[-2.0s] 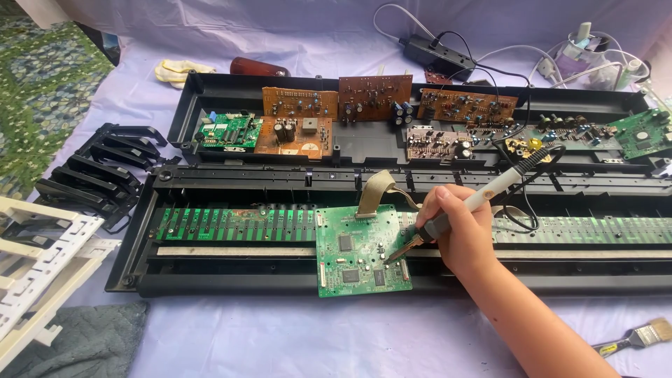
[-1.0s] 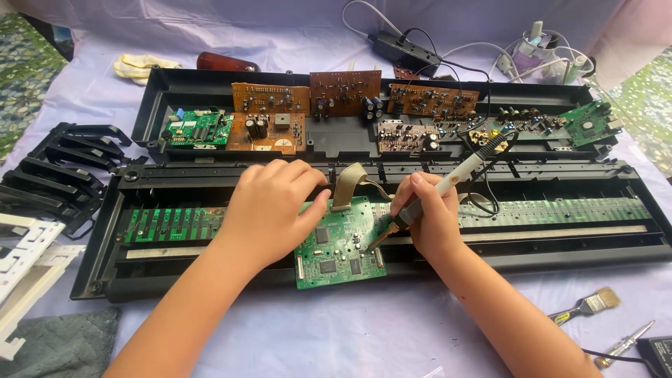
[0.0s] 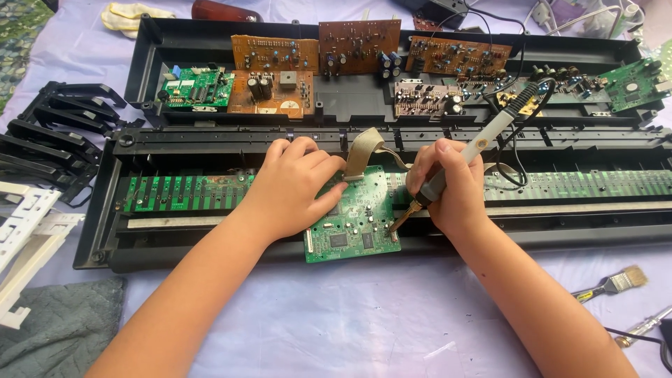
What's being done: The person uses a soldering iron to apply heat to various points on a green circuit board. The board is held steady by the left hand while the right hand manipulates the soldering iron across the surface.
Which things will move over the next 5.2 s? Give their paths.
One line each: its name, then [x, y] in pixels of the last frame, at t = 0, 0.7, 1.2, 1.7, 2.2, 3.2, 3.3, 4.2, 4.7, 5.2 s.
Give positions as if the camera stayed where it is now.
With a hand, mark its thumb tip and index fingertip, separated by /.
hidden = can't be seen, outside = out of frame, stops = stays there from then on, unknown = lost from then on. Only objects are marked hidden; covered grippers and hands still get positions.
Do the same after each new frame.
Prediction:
grey and white soldering iron: [464, 156] [460, 155] [461, 156] [459, 155] [459, 156] [465, 156] [466, 154] [473, 154] [483, 147] [469, 145]
right hand: [440, 144]/[422, 178] [433, 144]/[418, 179] [442, 136]/[423, 172] [433, 139]/[418, 173] [436, 140]/[418, 174] [440, 140]/[421, 174] [441, 139]/[421, 174] [449, 134]/[428, 171] [462, 129]/[442, 166] [444, 132]/[426, 167]

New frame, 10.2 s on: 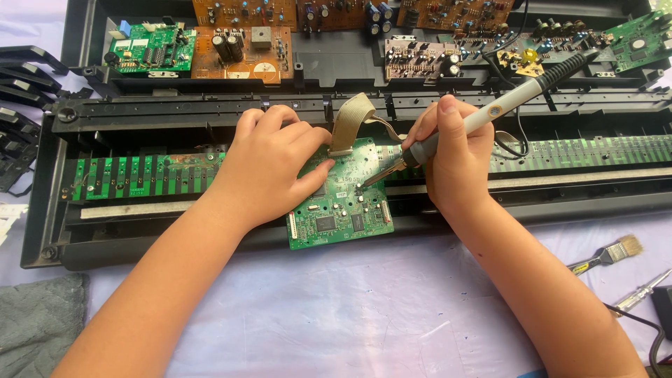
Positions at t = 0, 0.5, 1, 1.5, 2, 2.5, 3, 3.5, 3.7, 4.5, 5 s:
grey and white soldering iron: [471, 123] [470, 129] [472, 126] [449, 141] [450, 139] [445, 143] [442, 148] [444, 149] [445, 150] [442, 151] [439, 154]
right hand: [447, 96]/[422, 139] [444, 106]/[420, 147] [447, 104]/[425, 145] [415, 128]/[398, 164] [414, 128]/[400, 162] [407, 134]/[397, 167] [405, 140]/[392, 169] [413, 140]/[395, 171] [411, 146]/[397, 177] [402, 150]/[393, 176] [389, 161]/[383, 180]

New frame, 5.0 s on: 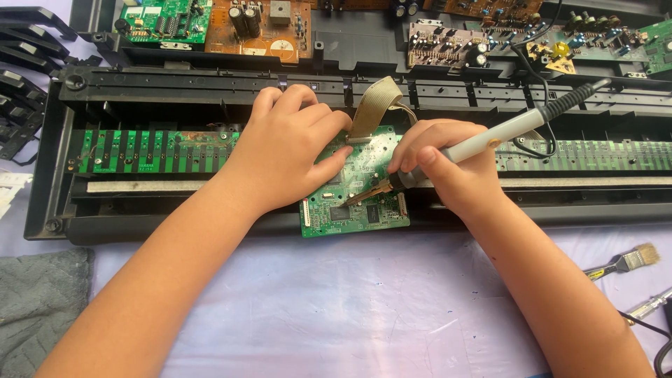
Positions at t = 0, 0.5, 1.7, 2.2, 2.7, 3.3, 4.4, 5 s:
grey and white soldering iron: [470, 147] [465, 152] [466, 161] [466, 158] [453, 169] [450, 172] [453, 165] [452, 165]
right hand: [417, 151]/[406, 171] [410, 160]/[398, 173] [408, 178]/[398, 186] [410, 165]/[402, 182] [388, 190]/[381, 190] [387, 201]/[380, 197] [390, 187]/[385, 188] [393, 189]/[382, 182]

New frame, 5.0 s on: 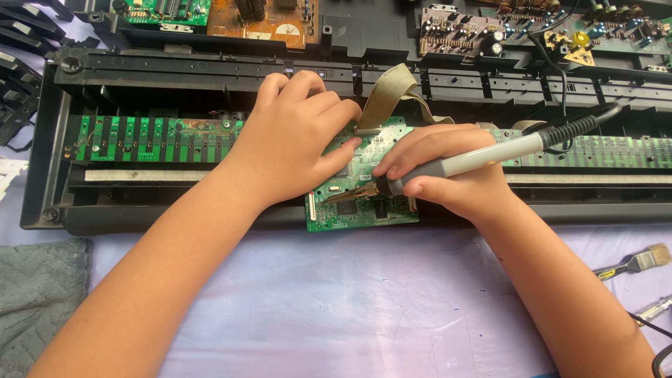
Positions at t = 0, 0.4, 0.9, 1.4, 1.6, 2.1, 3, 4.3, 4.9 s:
grey and white soldering iron: [469, 161] [468, 162] [464, 170] [474, 155] [478, 155] [496, 156] [480, 154] [513, 122] [525, 118]
right hand: [405, 185]/[393, 177] [403, 187]/[391, 174] [402, 207]/[391, 191] [409, 176]/[397, 170] [415, 157]/[406, 168] [428, 144]/[416, 169] [413, 154]/[406, 173] [474, 108]/[458, 153] [489, 96]/[469, 145]

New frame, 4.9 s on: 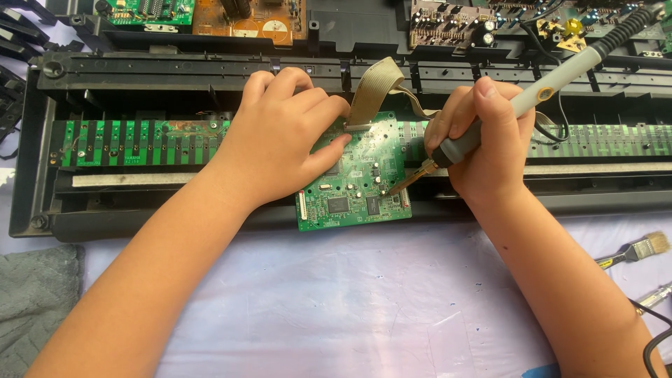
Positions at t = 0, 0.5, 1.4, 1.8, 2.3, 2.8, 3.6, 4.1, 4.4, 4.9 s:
grey and white soldering iron: [513, 108] [511, 106] [517, 103] [509, 104] [520, 102] [519, 101] [531, 102] [527, 103] [517, 106] [516, 107]
right hand: [477, 87]/[458, 138] [468, 87]/[457, 136] [479, 80]/[466, 132] [472, 85]/[461, 138] [478, 84]/[469, 135] [478, 82]/[469, 135] [494, 79]/[477, 131] [498, 76]/[473, 130] [487, 80]/[464, 132] [480, 81]/[460, 131]

